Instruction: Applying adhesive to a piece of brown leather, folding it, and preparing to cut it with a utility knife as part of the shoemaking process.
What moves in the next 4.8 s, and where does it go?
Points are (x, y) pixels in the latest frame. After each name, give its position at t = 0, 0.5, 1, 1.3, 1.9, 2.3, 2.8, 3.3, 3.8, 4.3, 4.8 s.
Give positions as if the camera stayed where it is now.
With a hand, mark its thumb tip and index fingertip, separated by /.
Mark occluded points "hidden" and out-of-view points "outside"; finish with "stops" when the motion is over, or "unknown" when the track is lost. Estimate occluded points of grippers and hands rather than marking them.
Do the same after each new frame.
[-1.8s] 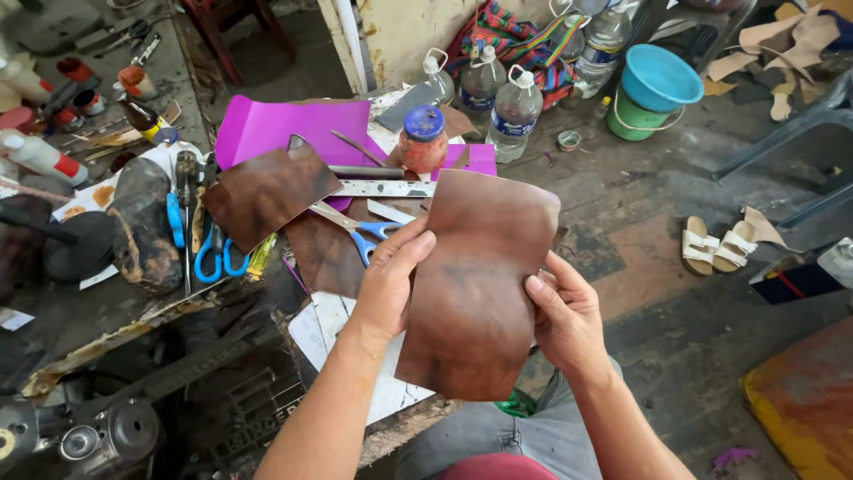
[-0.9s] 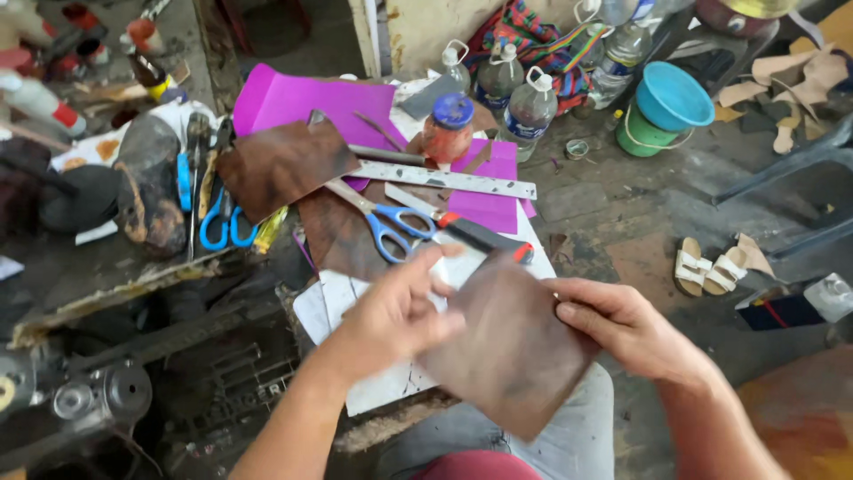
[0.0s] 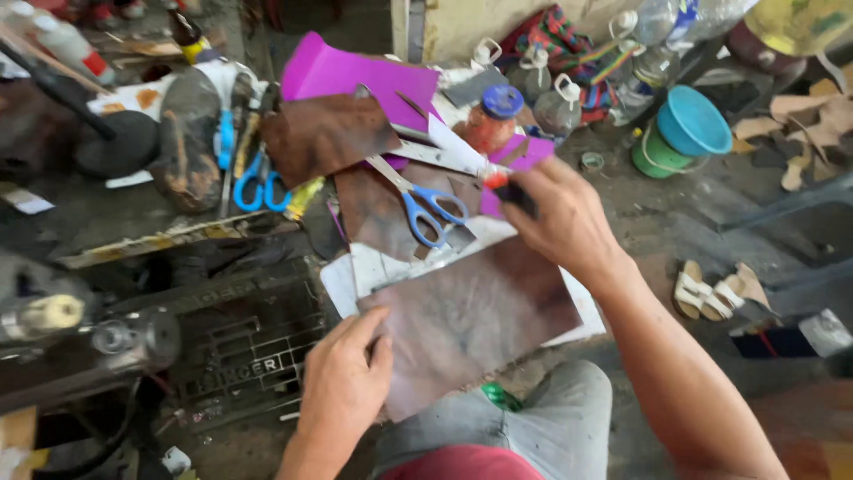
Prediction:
red and black utility knife: (496, 180) (631, 304) (624, 296) (619, 303) (609, 299) (609, 275) (510, 177) (523, 156) (589, 162) (645, 248) (611, 435)
stained metal ruler: (437, 156) (437, 156) (437, 156) (437, 156) (437, 156) (437, 156) (448, 165) (469, 146) (553, 147) (561, 132) (518, 297)
notched dark brown leather piece: (329, 137) (329, 137) (329, 137) (329, 137) (329, 137) (329, 137) (329, 137) (338, 139) (367, 154) (357, 159) (357, 159)
left hand: (382, 341)/(386, 311) (505, 368)/(501, 318) (529, 359)/(518, 314) (526, 363)/(520, 309) (522, 361)/(519, 308) (524, 360)/(521, 306) (514, 374)/(509, 314) (507, 373)/(505, 314) (506, 370)/(506, 312) (507, 361)/(506, 341) (511, 366)/(517, 349)
right hand: (506, 206)/(512, 185) (652, 307)/(606, 301) (639, 307)/(592, 324) (638, 316)/(584, 329) (609, 312)/(579, 286) (584, 305)/(581, 268) (516, 193)/(530, 184) (556, 169)/(561, 156) (640, 173)/(637, 170) (626, 280)/(640, 280) (577, 464)/(567, 443)

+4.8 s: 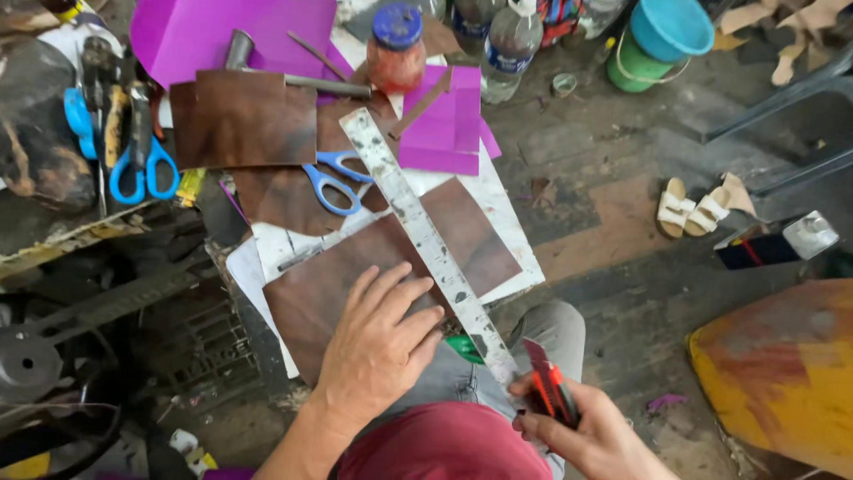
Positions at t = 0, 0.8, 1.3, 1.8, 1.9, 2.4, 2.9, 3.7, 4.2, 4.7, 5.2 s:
red and black utility knife: (550, 387) (583, 440) (625, 394) (594, 334) (587, 327) (566, 370) (558, 381) (551, 381) (561, 372) (401, 151) (349, 114)
stained metal ruler: (437, 256) (482, 316) (499, 321) (473, 288) (471, 285) (483, 306) (480, 312) (477, 311) (469, 293) (329, 97) (277, 95)
left hand: (435, 332)/(439, 314) (455, 327)/(452, 289) (486, 322)/(478, 275) (479, 329)/(473, 281) (479, 326)/(473, 281) (478, 316)/(472, 282) (474, 327)/(463, 285) (474, 327)/(463, 291) (468, 321)/(460, 285) (299, 312)/(270, 276) (314, 332)/(252, 284)
right hand: (520, 417)/(512, 396) (558, 473)/(555, 448) (596, 419)/(586, 398) (586, 352)/(577, 338) (580, 344)/(569, 330) (530, 402)/(547, 377) (516, 410)/(536, 363) (513, 402)/(528, 357) (526, 399)/(541, 352) (402, 169)/(418, 145) (355, 129)/(355, 96)

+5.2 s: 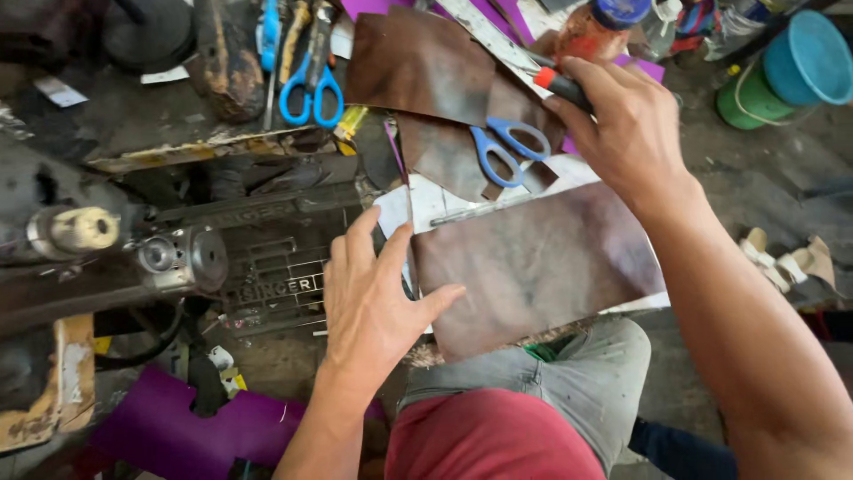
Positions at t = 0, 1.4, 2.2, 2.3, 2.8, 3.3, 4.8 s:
rectangular brown leather piece: (533, 267) (558, 226) (590, 212) (589, 214) (592, 213) (599, 213) (532, 218)
red and black utility knife: (552, 83) (767, 200) (802, 154) (794, 157) (806, 159) (831, 161) (745, 166)
stained metal ruler: (507, 47) (524, 53) stops
left hand: (456, 293)/(409, 231) (426, 185)/(420, 181) (467, 164)/(459, 168) (470, 168)/(462, 173) (469, 170)/(459, 172) (466, 170)/(455, 172) (405, 162)/(404, 161)
right hand: (552, 101)/(566, 66) (692, 214)/(705, 201) (719, 182)/(730, 176) (715, 183)/(729, 177) (722, 186)/(739, 177) (741, 188)/(757, 177) (678, 190)/(682, 181)

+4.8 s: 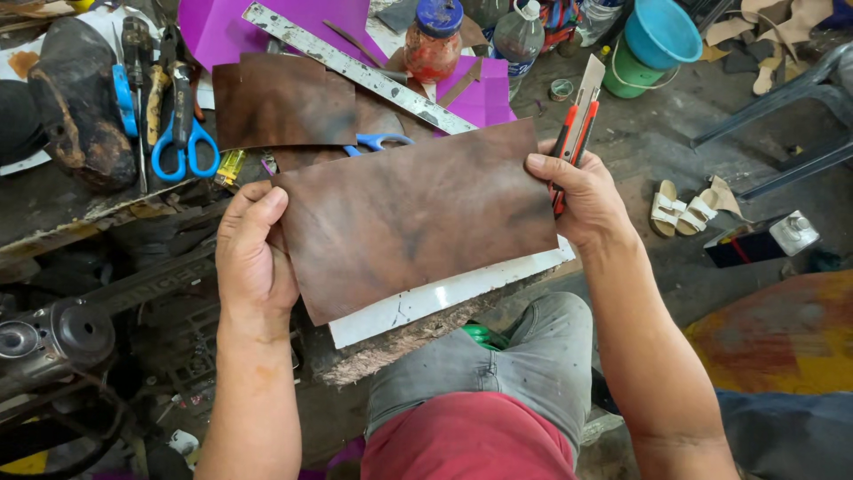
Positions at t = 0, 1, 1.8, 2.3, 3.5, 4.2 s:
rectangular brown leather piece: (416, 217) (420, 227) (437, 221) (473, 218) (471, 209) (442, 230)
red and black utility knife: (576, 131) (576, 132) (584, 123) (588, 120) (603, 123) (586, 152)
left hand: (278, 194)/(278, 193) (284, 197)/(284, 194) (310, 220)/(306, 219) (368, 230)/(359, 222) (362, 216)/(345, 197) (339, 215)/(320, 195)
right hand: (532, 163)/(536, 155) (533, 163)/(540, 156) (537, 154)/(548, 144) (547, 149)/(560, 138) (559, 146)/(570, 137) (545, 180)/(551, 161)

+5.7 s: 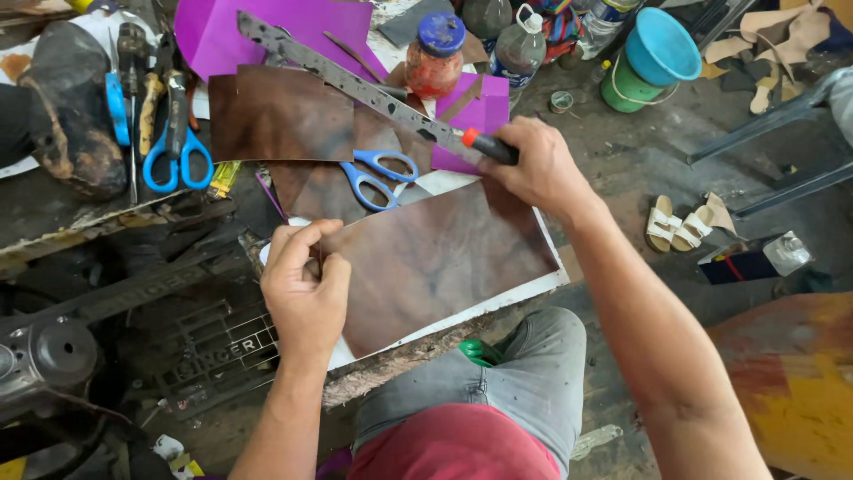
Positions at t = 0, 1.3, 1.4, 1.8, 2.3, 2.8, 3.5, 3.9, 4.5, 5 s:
red and black utility knife: (477, 141) (618, 428) (601, 415) (618, 335) (578, 319) (580, 316) stops
stained metal ruler: (367, 93) (517, 318) (529, 302) (529, 260) (520, 247) (524, 246) (521, 238) (525, 243) stops
left hand: (332, 256)/(338, 222) (513, 317)/(515, 272) (525, 320)/(520, 271) (525, 320)/(522, 266) (519, 315)/(520, 270) (507, 284)/(520, 267) stops
right hand: (485, 169)/(494, 147) (584, 459)/(585, 434) (590, 447)/(587, 421) (625, 358)/(625, 317) (577, 347)/(591, 309) (585, 346)/(592, 304) (588, 351)/(591, 306) (591, 343)/(595, 302) (598, 340)/(597, 299) (598, 338)/(595, 294)

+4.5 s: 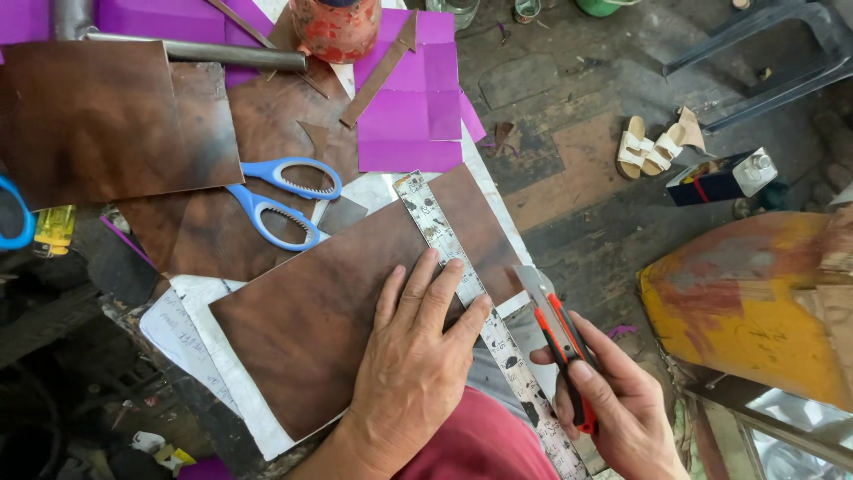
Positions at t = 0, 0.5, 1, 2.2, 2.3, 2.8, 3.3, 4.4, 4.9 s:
red and black utility knife: (561, 340) (563, 344) (545, 331) (533, 324) (532, 324) (525, 309) (531, 296) (550, 289) (544, 294)
stained metal ruler: (490, 327) (490, 325) (491, 323) (488, 318) (488, 318) (488, 320) (505, 340) (523, 356) (530, 355)
left hand: (471, 324)/(486, 298) (470, 322)/(484, 299) (471, 320)/(485, 297) (469, 321)/(484, 297) (469, 321)/(484, 297) (474, 321)/(487, 296) (489, 328)/(482, 300) (505, 341)/(497, 310) (511, 341)/(502, 310)
right hand: (578, 371)/(576, 311) (579, 376)/(575, 312) (556, 370)/(562, 316) (550, 366)/(549, 310) (549, 366)/(549, 311) (548, 366)/(545, 303) (565, 348)/(541, 284) (595, 323)/(540, 268) (587, 335)/(543, 277)

